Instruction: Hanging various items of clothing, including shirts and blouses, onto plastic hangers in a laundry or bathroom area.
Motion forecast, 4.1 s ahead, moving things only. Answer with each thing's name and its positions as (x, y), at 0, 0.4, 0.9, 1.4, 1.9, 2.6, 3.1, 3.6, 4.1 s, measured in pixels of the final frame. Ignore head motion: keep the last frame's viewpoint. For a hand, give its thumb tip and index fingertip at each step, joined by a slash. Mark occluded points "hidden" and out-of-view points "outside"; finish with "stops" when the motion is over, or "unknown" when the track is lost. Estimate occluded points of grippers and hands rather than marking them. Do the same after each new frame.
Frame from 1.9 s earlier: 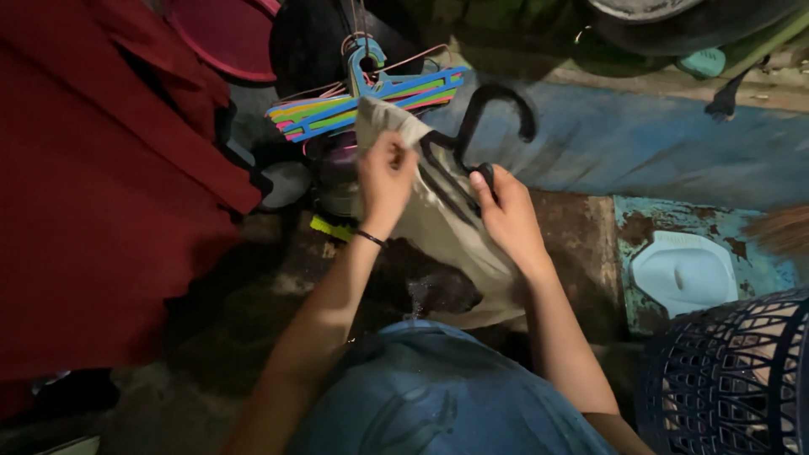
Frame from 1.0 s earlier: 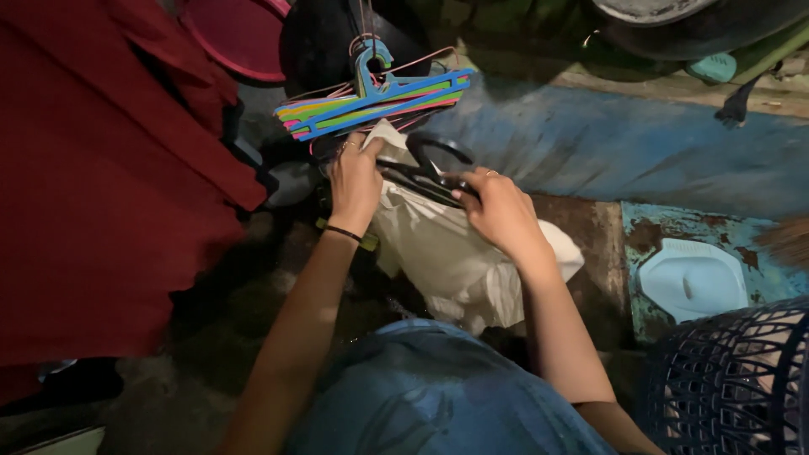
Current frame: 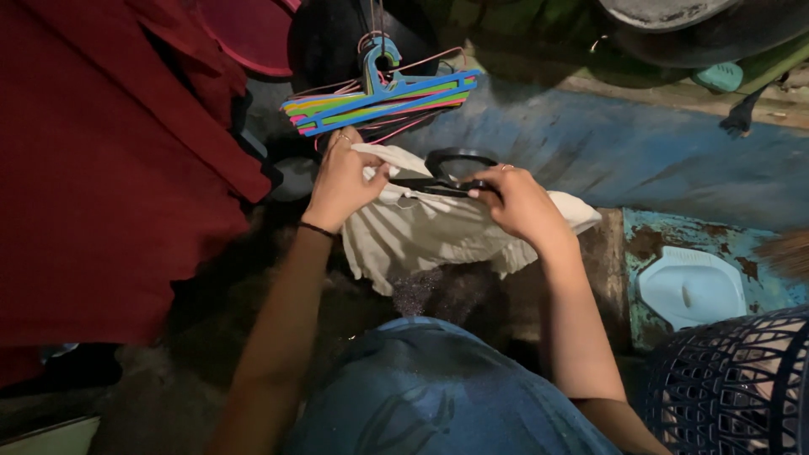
white long-sleeved blouse: (436, 230) (444, 238) (435, 243) (436, 242) (435, 242) (438, 243) (432, 248) (437, 248) (444, 247)
black plastic hanger: (439, 187) (438, 194) (434, 200) (432, 197) (430, 194) (421, 181) (419, 176) (417, 182) (423, 175)
left hand: (384, 168)/(380, 161) (381, 174)/(380, 170) (393, 194)/(377, 181) (378, 175)/(378, 172) (367, 175)/(373, 166) (360, 175)/(373, 160) (358, 174)/(369, 164) (353, 185)/(367, 178) (363, 188)/(370, 167)
right hand: (472, 196)/(466, 180) (465, 204)/(459, 189) (462, 209)/(465, 194) (459, 211)/(458, 194) (453, 205)/(458, 196) (449, 187)/(454, 181) (446, 190)/(452, 184) (445, 195)/(452, 188) (443, 184)/(455, 182)

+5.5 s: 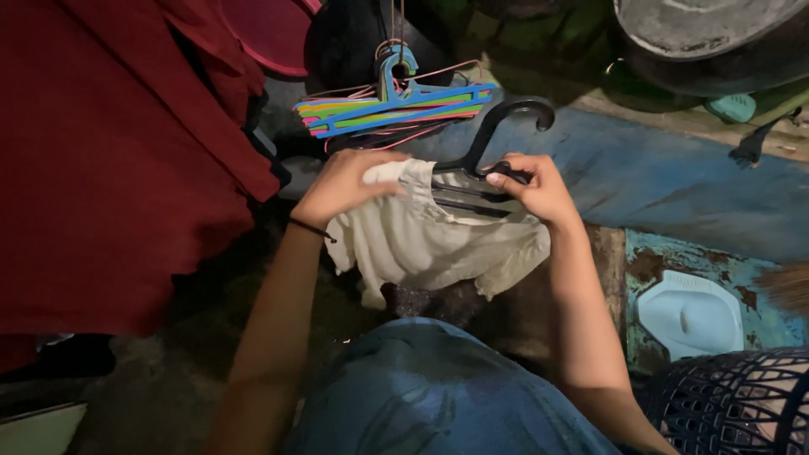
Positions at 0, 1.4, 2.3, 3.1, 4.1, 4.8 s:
white long-sleeved blouse: (423, 240) (430, 222) (421, 230) (421, 216) (377, 263) (351, 270)
black plastic hanger: (470, 173) (494, 167) (428, 144) (430, 136) (340, 156) (296, 200)
left hand: (398, 197)/(396, 157) (382, 184)/(369, 123) (368, 151)/(361, 145) (355, 136)/(340, 123) (348, 127)/(300, 69) (282, 175)/(271, 153)
right hand: (489, 180)/(486, 174) (513, 172)/(514, 171) (549, 166)/(546, 162) (501, 147)/(505, 141) (363, 150)/(338, 81) (309, 161)/(284, 144)

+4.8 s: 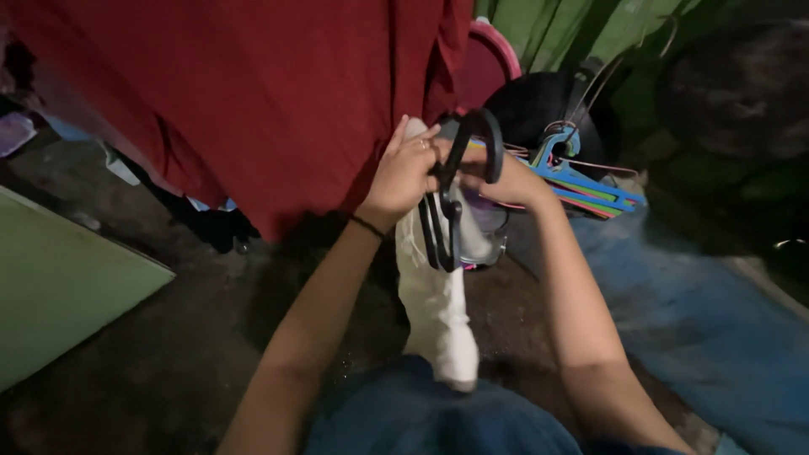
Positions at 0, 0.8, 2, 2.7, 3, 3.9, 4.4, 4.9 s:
white long-sleeved blouse: (436, 288) (369, 245) outside (309, 19) (301, 38) (301, 38) hidden hidden
black plastic hanger: (442, 202) (315, 85) outside outside outside hidden hidden hidden
left hand: (435, 181)/(437, 162) (302, 85)/(258, 79) unknown
right hand: (462, 181)/(450, 160) (464, 125)/(465, 87) outside outside outside outside outside outside

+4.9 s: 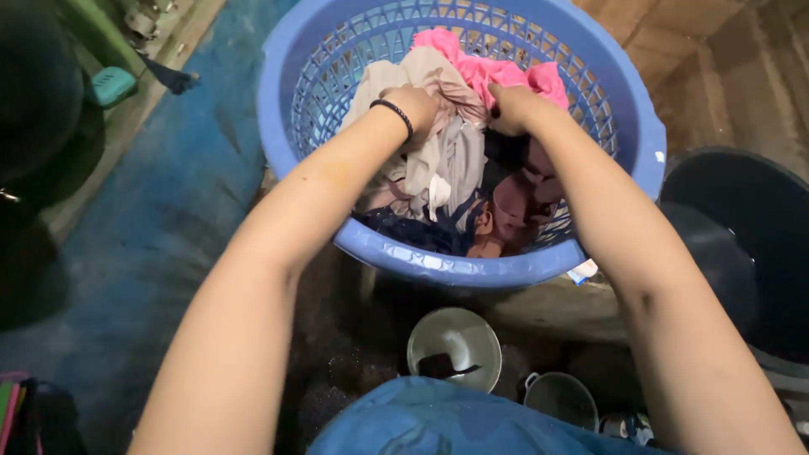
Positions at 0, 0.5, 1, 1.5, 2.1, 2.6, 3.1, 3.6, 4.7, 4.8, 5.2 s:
grey garment: (449, 133) (454, 110) (476, 131) (415, 128) (393, 170) (393, 170) (393, 170) hidden hidden hidden hidden
bright pink garment: (493, 70) (493, 70) (493, 70) (493, 70) (447, 82) (406, 52) (356, 51) (298, 50) stops
maroon garment: (525, 196) (525, 196) (525, 196) (544, 187) (524, 168) (496, 177) (445, 159) (405, 145) (374, 159) stops
black garment: (503, 152) (503, 152) (503, 152) (503, 152) (503, 152) (474, 95) (440, 95) (419, 95) (377, 119) stops
left hand: (413, 136)/(428, 110) (398, 41)/(389, 28) (457, 127)/(482, 75) outside (396, 65)/(415, 18) (456, 146)/(490, 14) unknown
right hand: (488, 125)/(487, 86) (484, 158)/(473, 116) (491, 82)/(486, 68) (557, 143)/(569, 124) (514, 77)/(524, 63) (485, 85)/(472, 83) (507, 177)/(526, 155) (477, 160)/(472, 129) unknown

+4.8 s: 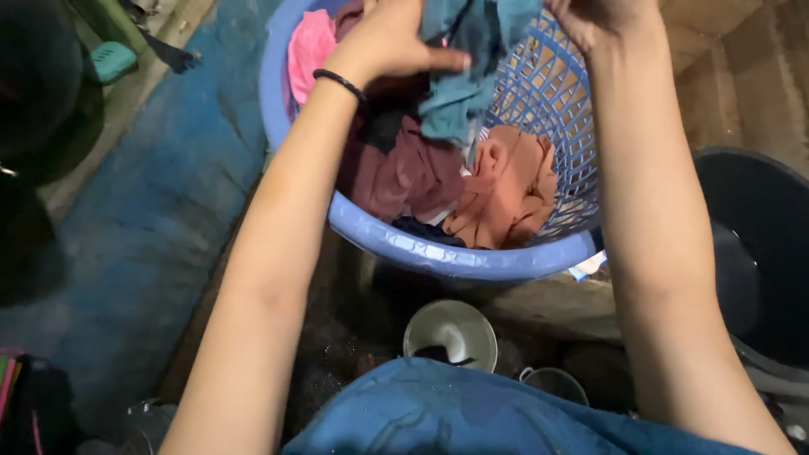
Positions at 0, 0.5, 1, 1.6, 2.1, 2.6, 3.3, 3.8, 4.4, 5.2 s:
blue strappy garment: hidden hidden outside outside outside (87, 432) (86, 404) (107, 351) (75, 445) (88, 431)

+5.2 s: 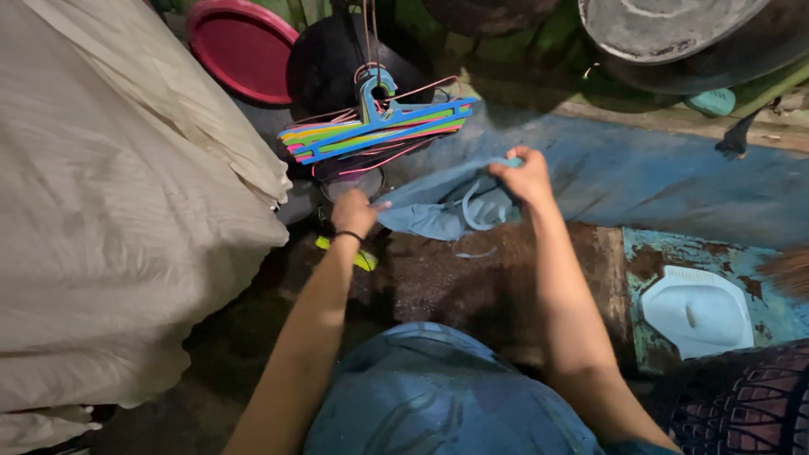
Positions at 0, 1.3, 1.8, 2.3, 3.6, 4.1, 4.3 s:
black plastic hanger: hidden hidden (372, 91) (379, 84) outside (428, 238) (500, 252)
blue strappy garment: (445, 202) (402, 200) (330, 224) (338, 196) (343, 230) (350, 293) (359, 293)
left hand: (388, 207)/(365, 210) (350, 161)/(357, 127) (331, 152)/(327, 117) (326, 151)/(315, 118) (317, 173)/(323, 148) (319, 216)/(339, 217) (333, 215)/(352, 205)
right hand: (493, 166)/(506, 162) (440, 188)/(442, 187) (381, 76)/(372, 68) (377, 63)/(379, 63) (380, 86)/(367, 56) (449, 132)/(458, 118) (482, 131)/(501, 121)

